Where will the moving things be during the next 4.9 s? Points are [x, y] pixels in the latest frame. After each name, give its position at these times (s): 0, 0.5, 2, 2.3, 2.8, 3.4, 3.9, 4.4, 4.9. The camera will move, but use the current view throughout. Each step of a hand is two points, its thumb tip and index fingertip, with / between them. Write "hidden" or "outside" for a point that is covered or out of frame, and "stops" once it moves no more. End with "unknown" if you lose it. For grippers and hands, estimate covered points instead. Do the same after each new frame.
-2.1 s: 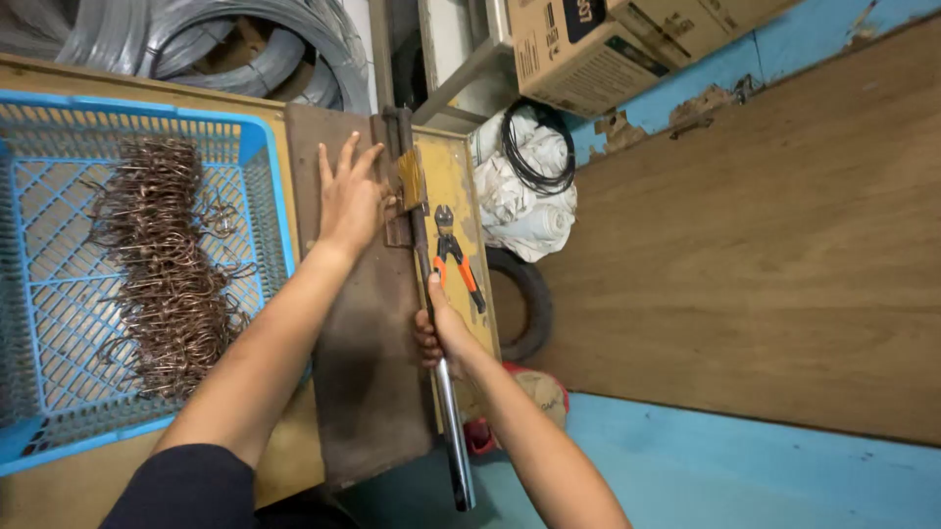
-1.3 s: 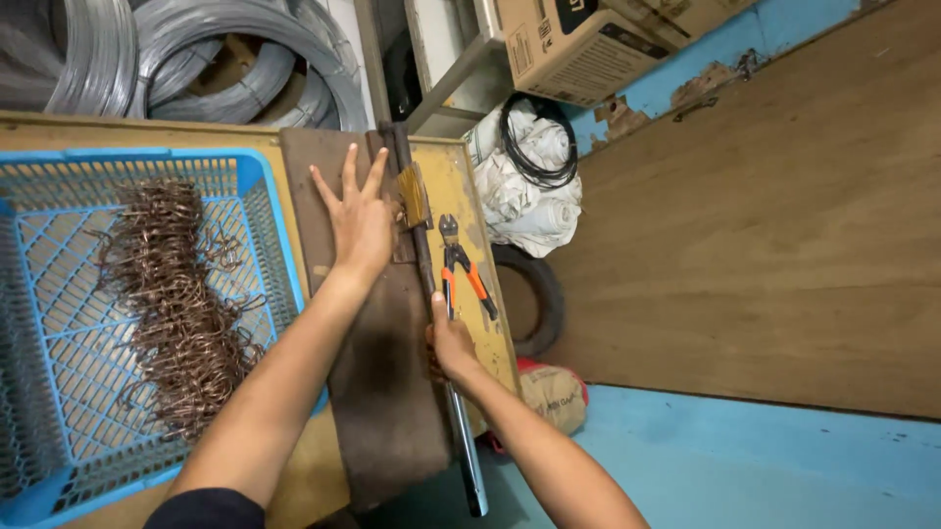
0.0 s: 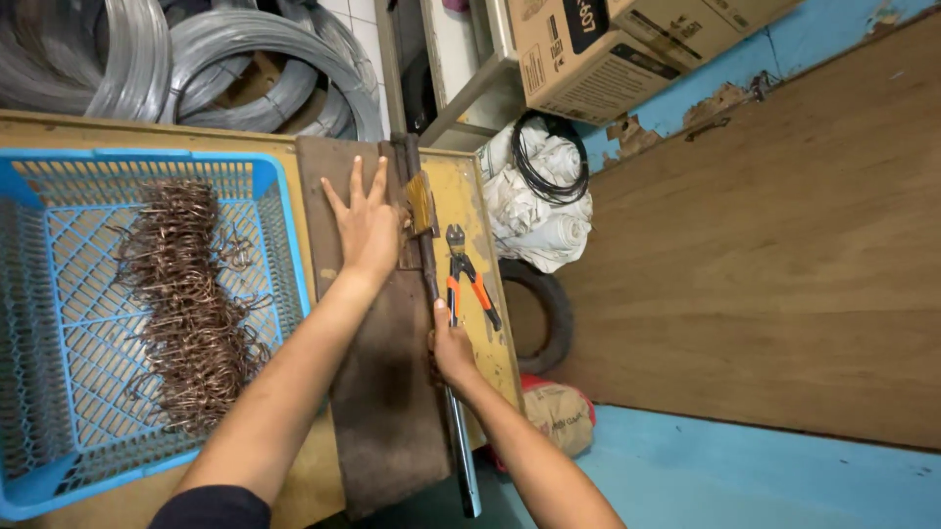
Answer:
long metal bending lever: [440, 323] [438, 324] [450, 333] [435, 330] [432, 304] stops
copper-colored wire piece: [406, 219] [406, 217] [405, 275] [362, 293] [233, 384] [182, 263] [180, 264] hidden hidden
left hand: [403, 213]/[402, 224] [405, 215]/[401, 212] [387, 279]/[387, 271] [340, 296]/[338, 288] [215, 385]/[218, 375] [163, 265]/[160, 257] [160, 271]/[147, 261] [17, 345]/[23, 325] outside
right hand: [433, 301]/[422, 345] [431, 302]/[422, 346] [449, 357]/[465, 358] [434, 351]/[450, 354] [251, 405]/[243, 387] [198, 266]/[187, 260] [201, 263]/[195, 255] [163, 265]/[161, 257] outside

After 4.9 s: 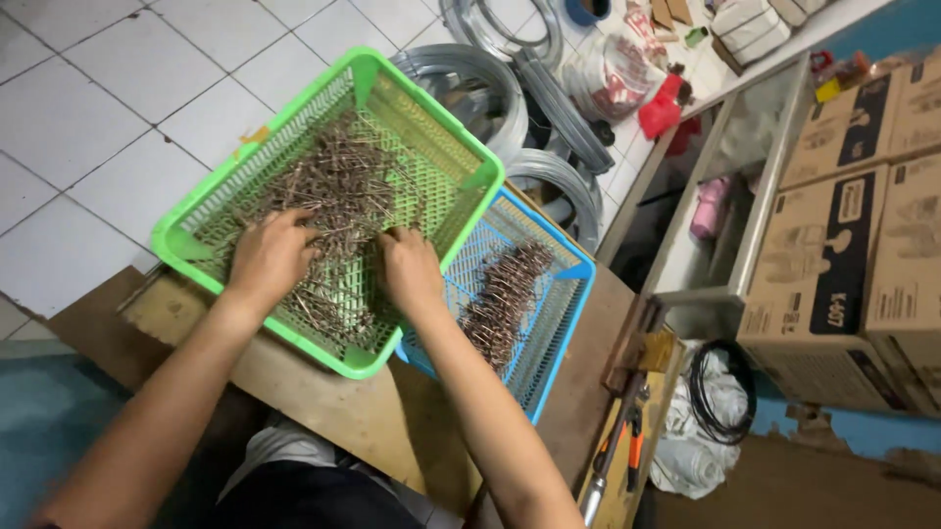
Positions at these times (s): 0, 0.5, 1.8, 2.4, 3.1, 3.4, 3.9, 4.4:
long metal bending lever: [616, 433] [616, 433] [616, 433] [616, 433] [607, 451] [595, 449] [624, 463] [634, 464]
copper-colored wire piece: hidden hidden [439, 255] [557, 319] [633, 361] [639, 349] [615, 353] [619, 359]
left hand: [316, 253]/[318, 238] [324, 264]/[322, 248] [421, 262]/[429, 247] [543, 324]/[553, 322] [612, 355]/[619, 352] [621, 346]/[625, 342] [602, 346]/[601, 339] [615, 359]/[615, 356]
right hand: [382, 257]/[379, 246] [385, 257]/[390, 237] [468, 249]/[465, 241] [569, 327]/[566, 319] [623, 431]/[636, 431] [594, 463]/[599, 476] [629, 478]/[634, 491] [638, 482]/[643, 492]

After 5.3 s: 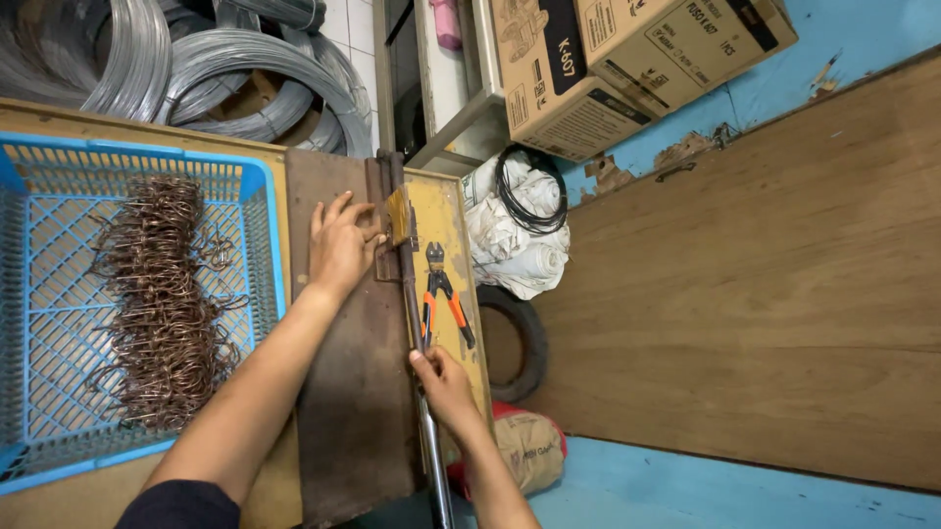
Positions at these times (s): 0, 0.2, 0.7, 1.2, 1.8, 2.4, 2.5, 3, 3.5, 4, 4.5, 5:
long metal bending lever: [416, 332] [419, 339] [420, 337] [416, 334] [412, 329] [413, 330] [414, 330] [414, 331] [413, 332] [414, 333] [415, 342] [440, 344]
left hand: [384, 239]/[382, 233] [386, 241]/[385, 234] [389, 239]/[388, 232] [392, 229]/[391, 229] [392, 232]/[390, 224] [393, 231]/[391, 223] [394, 230]/[390, 222] [400, 227]/[392, 228] [396, 232]/[386, 227] [393, 228]/[386, 227] [386, 241]/[386, 233] [385, 253]/[386, 247]
right hand: [414, 354]/[418, 364] [428, 329]/[385, 354] [427, 313]/[403, 376] [415, 318]/[392, 379] [412, 317]/[388, 377] [411, 318]/[388, 378] [411, 319]/[390, 378] [411, 319]/[390, 376] [412, 319]/[390, 376] [413, 320]/[390, 371] [410, 355]/[423, 362] [431, 342]/[446, 349]

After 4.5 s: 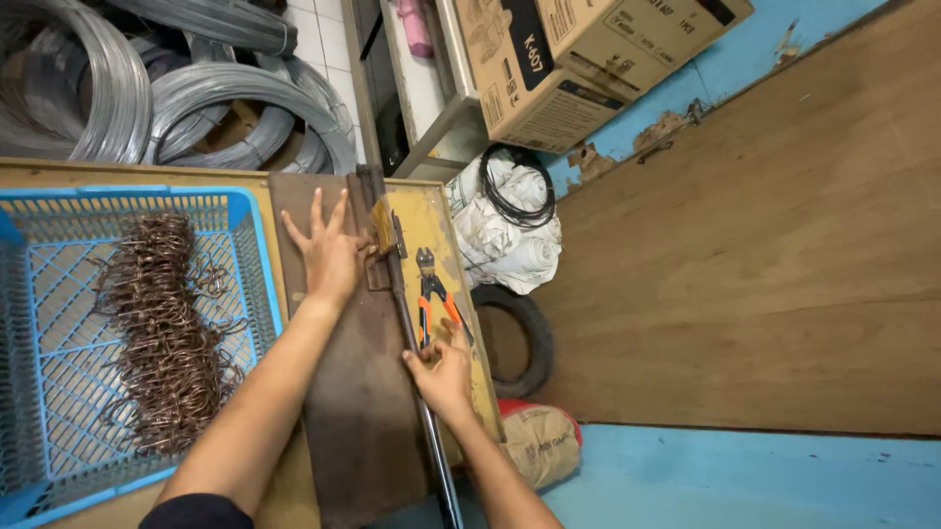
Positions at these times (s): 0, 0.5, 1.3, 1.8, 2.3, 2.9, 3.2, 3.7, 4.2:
long metal bending lever: [410, 341] [432, 338] [407, 343] [404, 335] stops
copper-colored wire piece: [376, 250] [381, 257] [302, 314] [178, 403] [175, 395] hidden hidden hidden hidden
left hand: [373, 247]/[372, 239] [374, 259]/[374, 253] [281, 317]/[282, 311] [164, 410]/[158, 401] [152, 408]/[143, 396] [130, 411]/[133, 396] outside outside outside
right hand: [407, 353]/[421, 359] [423, 338]/[439, 343] [405, 354]/[421, 354] [202, 417]/[189, 405] [197, 394]/[195, 386] [200, 380]/[195, 380] outside outside outside

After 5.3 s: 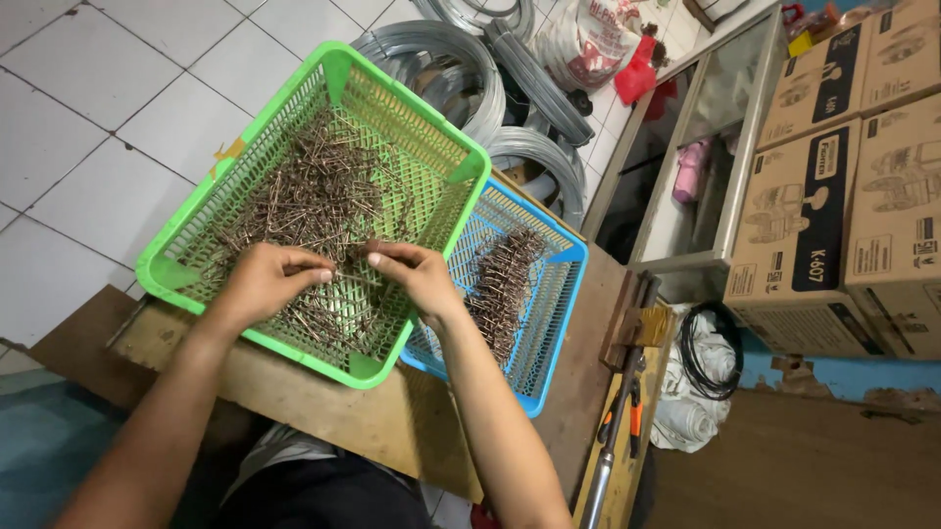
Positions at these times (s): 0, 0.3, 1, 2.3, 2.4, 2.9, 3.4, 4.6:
long metal bending lever: [617, 416] [617, 416] [617, 416] [613, 425] [617, 423] [655, 429] [653, 428] [636, 427]
copper-colored wire piece: [350, 266] [354, 276] [437, 286] [628, 338] [627, 336] [615, 332] [611, 333] [644, 344]
left hand: [327, 278]/[333, 270] [326, 270]/[327, 265] [421, 286]/[429, 280] [612, 333]/[614, 330] [611, 331]/[614, 329] [603, 329]/[606, 316] [608, 333]/[607, 308] [644, 338]/[649, 341]
right hand: [365, 257]/[369, 245] [372, 237]/[380, 230] [450, 280]/[444, 291] [604, 443]/[608, 451] [609, 445]/[615, 452] [649, 453]/[654, 463] [647, 452]/[652, 461] [648, 427]/[609, 425]

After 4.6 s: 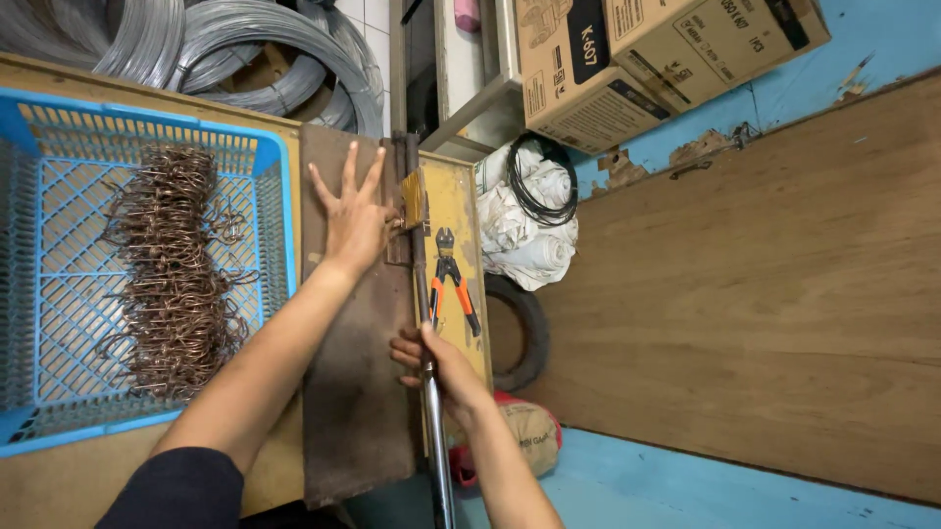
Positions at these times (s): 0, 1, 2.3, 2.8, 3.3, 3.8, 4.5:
copper-colored wire piece: [400, 223] [402, 215] [402, 219] [402, 217] [399, 221] [405, 233] [397, 247]
left hand: [396, 216]/[404, 217] [403, 215]/[401, 207] [399, 208]/[396, 197] [399, 204]/[388, 195] [400, 209]/[386, 187] [395, 235]/[395, 231] [378, 248]/[377, 241]
right hand: [425, 320]/[405, 330] [424, 292]/[399, 349] [422, 293]/[400, 348] [423, 296]/[398, 342] [414, 331]/[429, 341] [430, 324]/[447, 332] [416, 332]/[430, 339]

